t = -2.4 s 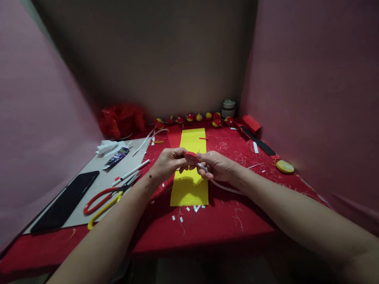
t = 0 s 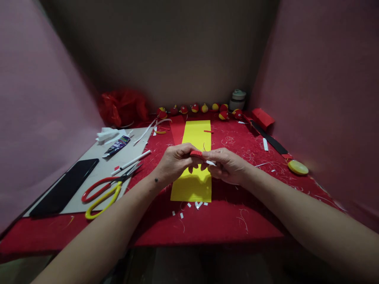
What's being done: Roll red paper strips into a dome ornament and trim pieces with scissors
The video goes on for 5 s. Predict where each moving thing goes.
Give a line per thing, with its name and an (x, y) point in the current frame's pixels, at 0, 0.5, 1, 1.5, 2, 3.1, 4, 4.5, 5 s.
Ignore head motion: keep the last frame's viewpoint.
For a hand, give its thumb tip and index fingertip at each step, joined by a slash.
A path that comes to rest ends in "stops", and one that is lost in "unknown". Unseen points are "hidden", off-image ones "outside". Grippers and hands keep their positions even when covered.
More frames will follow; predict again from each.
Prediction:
left hand: (206, 160)/(203, 160) (199, 161)/(200, 161) (200, 158)/(200, 157) (202, 160)/(202, 158) (202, 161)/(202, 159) (197, 158)/(194, 162) (199, 159)/(198, 159) (198, 159)/(198, 160) (201, 161)/(199, 161)
right hand: (201, 153)/(205, 166) (201, 158)/(205, 167) (202, 154)/(199, 164) (203, 155)/(201, 164) (202, 157)/(199, 165) (197, 160)/(200, 171) (201, 158)/(203, 169) stops

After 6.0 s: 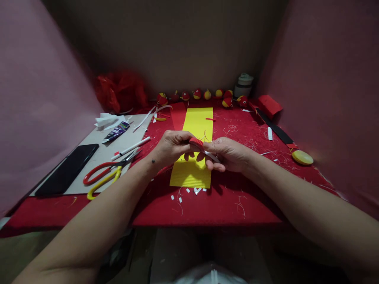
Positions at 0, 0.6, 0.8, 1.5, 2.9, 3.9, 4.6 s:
right hand: (201, 143)/(200, 158) (204, 146)/(201, 159) (201, 147)/(200, 159) (203, 148)/(200, 160) (199, 153)/(201, 162) (202, 161)/(193, 158) (199, 155)/(190, 142)

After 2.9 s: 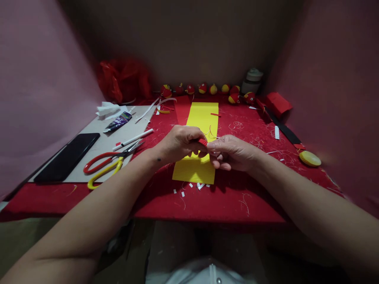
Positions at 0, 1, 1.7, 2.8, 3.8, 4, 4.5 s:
red corrugated paper coil: (203, 144) (200, 143) (202, 142) (207, 142) (207, 142) (210, 133) (213, 131)
left hand: (208, 148)/(206, 147) (205, 146)/(203, 146) (209, 148)/(210, 145) (210, 145)/(210, 148) (208, 144)/(210, 144) (204, 139)/(207, 123) (207, 139)/(205, 139)
right hand: (206, 147)/(207, 157) (210, 155)/(199, 152) (207, 149)/(197, 135) (205, 148)/(202, 143) (207, 148)/(203, 141) (207, 142)/(206, 130) (206, 141)/(212, 129)

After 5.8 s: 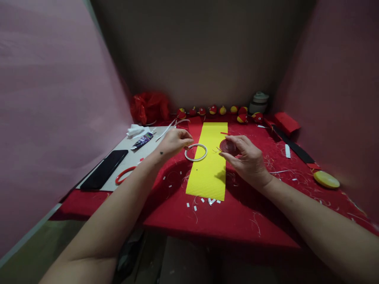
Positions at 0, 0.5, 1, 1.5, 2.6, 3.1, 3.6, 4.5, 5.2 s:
red corrugated paper coil: (228, 148) (228, 145) (225, 147) (226, 143) (221, 148) (214, 156) (219, 149) (219, 148) (228, 140)
thin white tape roll: (195, 152) (202, 150) (200, 152) (203, 153) (209, 157) (209, 158) (210, 160) (211, 154) (209, 152)
left hand: (194, 143)/(194, 145) (203, 154)/(206, 148) (197, 154)/(206, 149) (201, 157)/(205, 160) (215, 166)/(212, 153) unknown
right hand: (223, 152)/(222, 139) (222, 151)/(226, 139) (220, 152)/(221, 142) (226, 147)/(225, 140) (223, 152)/(219, 147) (215, 163)/(209, 151) (219, 155)/(215, 147) (221, 152)/(220, 148) (231, 142)/(230, 141)

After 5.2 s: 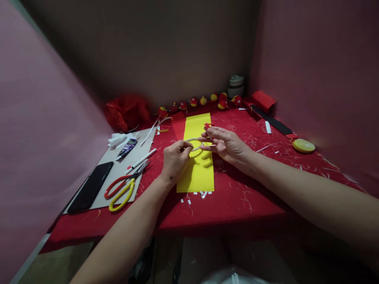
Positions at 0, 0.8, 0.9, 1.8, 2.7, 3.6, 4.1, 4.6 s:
red corrugated paper coil: (207, 129) (203, 147) (203, 147) (203, 150) (203, 150) (205, 148) stops
left hand: (192, 147)/(193, 148) (196, 150)/(195, 146) (196, 151)/(194, 147) (191, 157)/(196, 157) (192, 157)/(197, 157) (200, 163)/(202, 158) (200, 159)/(202, 156) (202, 153)/(202, 156)
right hand: (210, 130)/(210, 129) (200, 154)/(199, 143) (200, 154)/(199, 144) (203, 156)/(198, 147) (203, 155)/(198, 147) (203, 152)/(201, 146) stops

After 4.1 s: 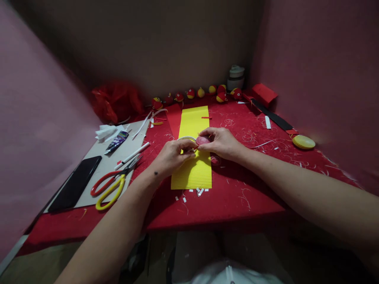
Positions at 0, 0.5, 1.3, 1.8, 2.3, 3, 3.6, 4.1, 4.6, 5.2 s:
red corrugated paper coil: (203, 141) (203, 141) (205, 138) (203, 142) (200, 144) (198, 145) stops
red and yellow handled scissors: (120, 176) (120, 176) (120, 176) (114, 178) (107, 187) (179, 180) (178, 178) stops
left hand: (196, 154)/(199, 152) (198, 148)/(198, 151) (189, 132)/(194, 139) (114, 180)/(113, 173) (130, 196)/(121, 197) (189, 201)/(188, 211) (191, 195)/(187, 201) (193, 189)/(186, 201) (192, 186)/(184, 196) (195, 186)/(182, 189)
right hand: (199, 147)/(198, 140) (197, 147)/(198, 139) (200, 144)/(200, 136) (198, 149)/(198, 140) (195, 151)/(196, 145) (196, 151)/(198, 146) (197, 150)/(199, 148) (199, 148)/(199, 149) stops

